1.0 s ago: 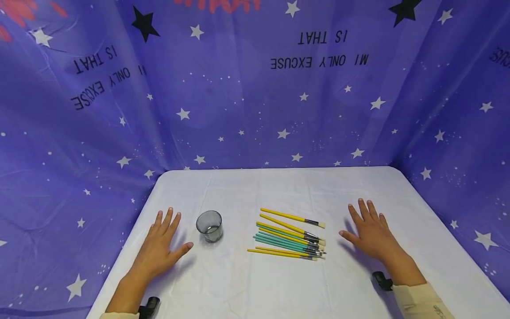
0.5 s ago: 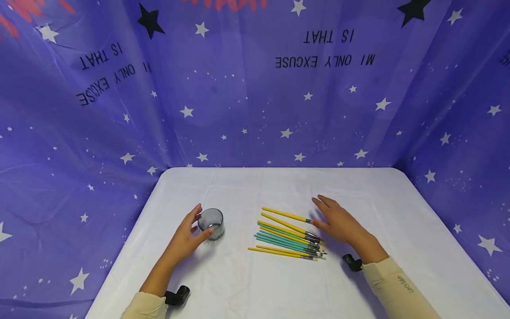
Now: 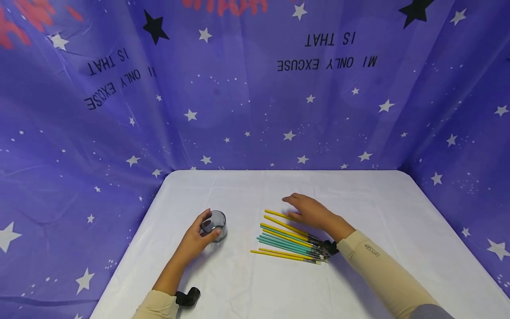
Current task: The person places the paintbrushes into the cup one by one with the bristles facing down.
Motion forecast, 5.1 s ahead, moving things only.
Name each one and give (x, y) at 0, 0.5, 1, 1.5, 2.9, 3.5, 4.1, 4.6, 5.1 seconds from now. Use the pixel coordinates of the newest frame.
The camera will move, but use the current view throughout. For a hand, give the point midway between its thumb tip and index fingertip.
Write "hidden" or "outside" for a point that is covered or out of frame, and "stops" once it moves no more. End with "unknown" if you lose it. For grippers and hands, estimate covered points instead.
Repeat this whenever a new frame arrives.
yellow paintbrush: (290, 218) (290, 218) (269, 211) (269, 207) (244, 194) (226, 185) (216, 203) stops
right hand: (285, 209) (271, 208) (267, 215) (265, 208) (239, 163) (232, 155) (220, 177) (215, 182) (231, 193)

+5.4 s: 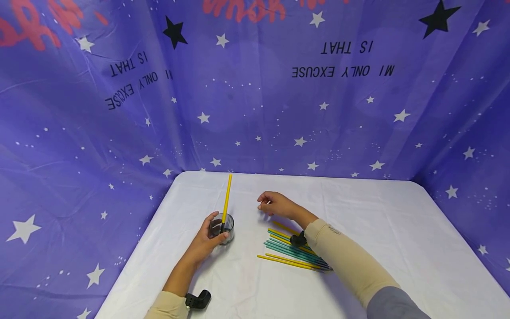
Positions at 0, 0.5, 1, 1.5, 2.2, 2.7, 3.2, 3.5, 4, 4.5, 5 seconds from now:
yellow paintbrush: (292, 231) (292, 231) (302, 235) (301, 234) (295, 228) (278, 218) (253, 203) (242, 193) (232, 196) (228, 206) (228, 206)
right hand: (258, 206) (276, 219) (277, 226) (277, 224) (270, 210) (257, 194) (246, 173) (243, 164) (237, 171) (232, 184) (244, 203)

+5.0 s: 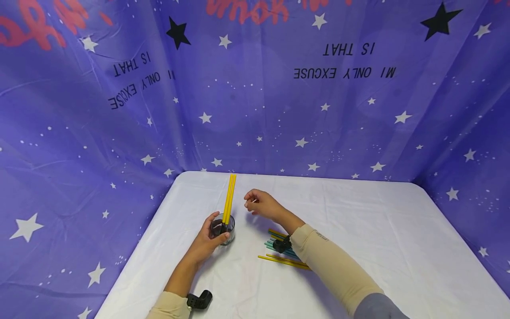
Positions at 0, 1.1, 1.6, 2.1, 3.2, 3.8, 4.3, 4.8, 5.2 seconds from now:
yellow paintbrush: (277, 233) (297, 240) (297, 240) (294, 233) (274, 223) (252, 212) (240, 196) (233, 202) (231, 206)
right hand: (245, 204) (274, 232) (274, 231) (270, 221) (255, 199) (245, 182) (246, 166) (239, 175) (237, 182)

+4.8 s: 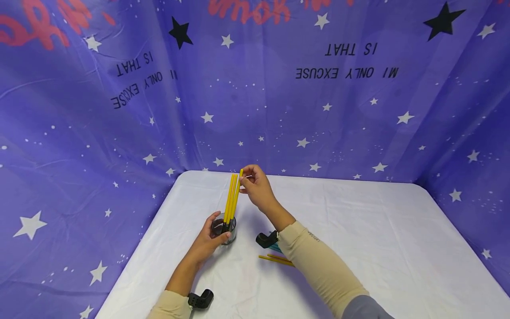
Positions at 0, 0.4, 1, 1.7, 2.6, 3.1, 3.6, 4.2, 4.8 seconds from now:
teal paintbrush: (294, 241) (294, 241) (294, 241) (294, 241) (294, 241) (295, 242) (296, 242) (294, 236) (274, 216)
right hand: (240, 175) (238, 182) (243, 206) (266, 226) (273, 234) (273, 234) (276, 235) (272, 222) (263, 193)

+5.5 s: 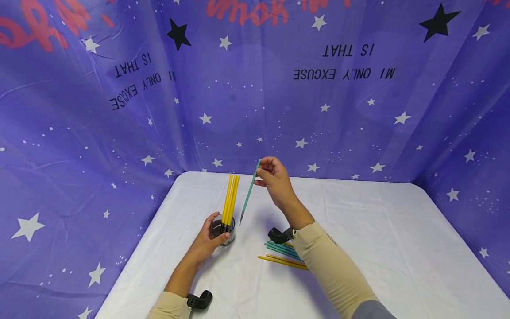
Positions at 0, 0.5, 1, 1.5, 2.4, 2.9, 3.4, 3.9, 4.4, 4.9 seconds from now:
teal paintbrush: (249, 192) (236, 205) (233, 211) stops
yellow paintbrush: (289, 244) (289, 244) (289, 244) (289, 244) (299, 248) (299, 248) (297, 240) (288, 232) (272, 220) (254, 198)
right hand: (257, 168) (243, 182) (237, 193) (256, 218) (275, 239) (275, 239) (274, 226) (272, 210) (268, 190) (263, 172)

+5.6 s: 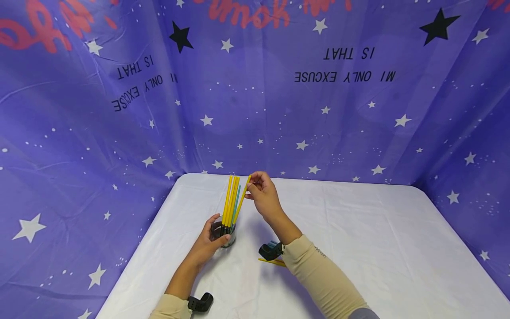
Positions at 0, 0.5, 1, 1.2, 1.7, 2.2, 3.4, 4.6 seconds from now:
teal paintbrush: (298, 251) (298, 251) (298, 251) (298, 251) (298, 251) (299, 252) (299, 252) (258, 216)
right hand: (248, 181) (241, 191) (247, 211) (254, 219) (270, 237) (274, 244) (276, 242) (252, 190)

